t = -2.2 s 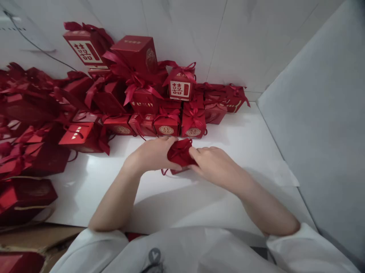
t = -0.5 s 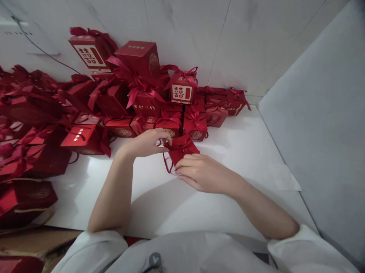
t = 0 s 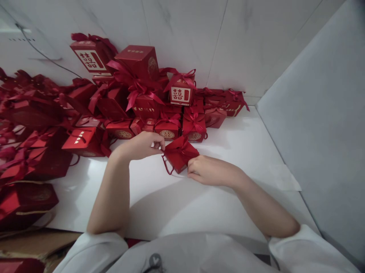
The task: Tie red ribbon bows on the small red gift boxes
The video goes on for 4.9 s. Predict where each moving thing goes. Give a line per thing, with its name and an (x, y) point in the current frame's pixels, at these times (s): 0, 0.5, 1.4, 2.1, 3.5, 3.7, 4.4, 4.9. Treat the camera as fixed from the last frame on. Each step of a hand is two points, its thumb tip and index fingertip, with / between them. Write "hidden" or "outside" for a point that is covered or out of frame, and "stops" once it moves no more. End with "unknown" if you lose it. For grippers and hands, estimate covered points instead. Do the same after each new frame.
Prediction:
left hand: (162, 151)/(162, 151) (176, 143)/(173, 142) (175, 135)/(162, 145) (169, 141)/(166, 143) (180, 145)/(181, 142) (181, 147)/(183, 147) (180, 148)/(182, 148) (170, 137)/(166, 137)
right hand: (191, 175)/(195, 182) (199, 197)/(199, 203) (190, 146)/(193, 144) (200, 147)/(194, 152) (194, 157)/(197, 150) (195, 160)/(193, 148) (201, 159)/(185, 137) (199, 143)/(189, 132)

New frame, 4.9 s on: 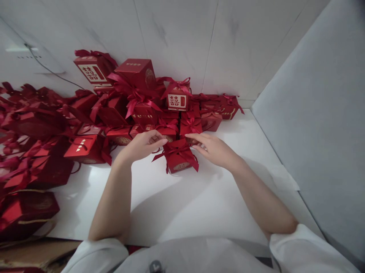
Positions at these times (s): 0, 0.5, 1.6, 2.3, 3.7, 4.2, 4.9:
small red gift box with ribbon bow: (179, 156) (178, 155) (177, 153) (178, 155) (184, 162) (194, 158) (192, 155)
left hand: (168, 142)/(164, 143) (167, 144)/(164, 143) (159, 141)/(156, 141) (171, 169)/(172, 138) (180, 181)/(177, 150) (195, 172)/(182, 139) (190, 169)/(179, 140)
right hand: (196, 146)/(186, 136) (191, 148)/(189, 149) (197, 141)/(196, 143) (188, 167)/(183, 137) (190, 177)/(189, 150) (199, 152)/(191, 143) (196, 170)/(202, 141)

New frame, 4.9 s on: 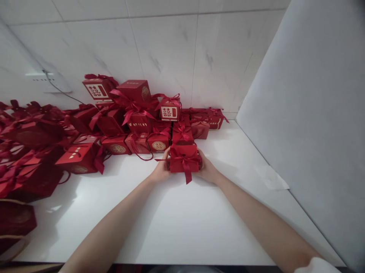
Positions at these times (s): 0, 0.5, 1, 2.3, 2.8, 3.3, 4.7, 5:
small red gift box with ribbon bow: (184, 159) (185, 159) (185, 159) (183, 154) (184, 158) (179, 154) (183, 158) (177, 158)
left hand: (182, 172)/(172, 146) (182, 173)/(172, 146) (180, 173)/(175, 147) (173, 164)/(175, 154) (167, 158)/(172, 173) (166, 158)/(173, 171) (178, 165)/(177, 153) (171, 158)/(174, 156)

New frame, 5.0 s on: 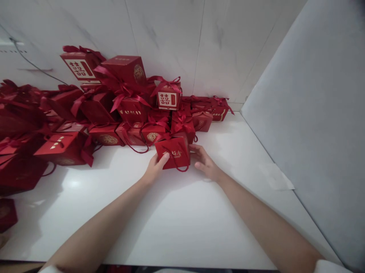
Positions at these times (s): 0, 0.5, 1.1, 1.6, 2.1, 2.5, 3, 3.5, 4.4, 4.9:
small red gift box with ribbon bow: (173, 152) (177, 152) (183, 155) (182, 156) (181, 156) (181, 156) (181, 154) (182, 153) (193, 151) (190, 151)
left hand: (166, 153)/(170, 150) (166, 153)/(169, 145) (173, 165)/(169, 142) (169, 160)/(173, 146) (168, 159)/(171, 145) (168, 163)/(173, 148) (166, 160)/(171, 159) (167, 163)/(172, 176) unknown
right hand: (194, 163)/(191, 146) (192, 165)/(193, 142) (197, 160)/(193, 152) (194, 158)/(191, 154) (194, 158)/(191, 154) (195, 157)/(193, 150) (197, 156)/(190, 153) (199, 150)/(190, 157) (203, 147)/(199, 143) (199, 154)/(200, 145)

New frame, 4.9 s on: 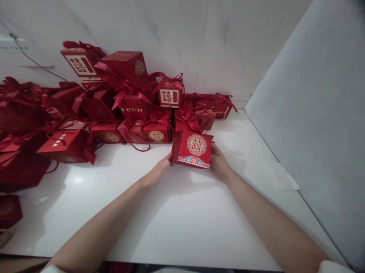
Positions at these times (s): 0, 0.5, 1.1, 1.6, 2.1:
small red gift box with ribbon bow: (192, 149) (190, 157) (182, 155) (178, 157) (167, 143)
left hand: (167, 160)/(184, 151) (176, 163)/(180, 147) (150, 141)/(159, 141) (138, 133)/(144, 132) (65, 132)/(91, 120)
right hand: (201, 152)/(202, 143) (200, 152)/(201, 144) (218, 138)/(209, 143) (226, 137)/(222, 135) (250, 117)/(236, 125)

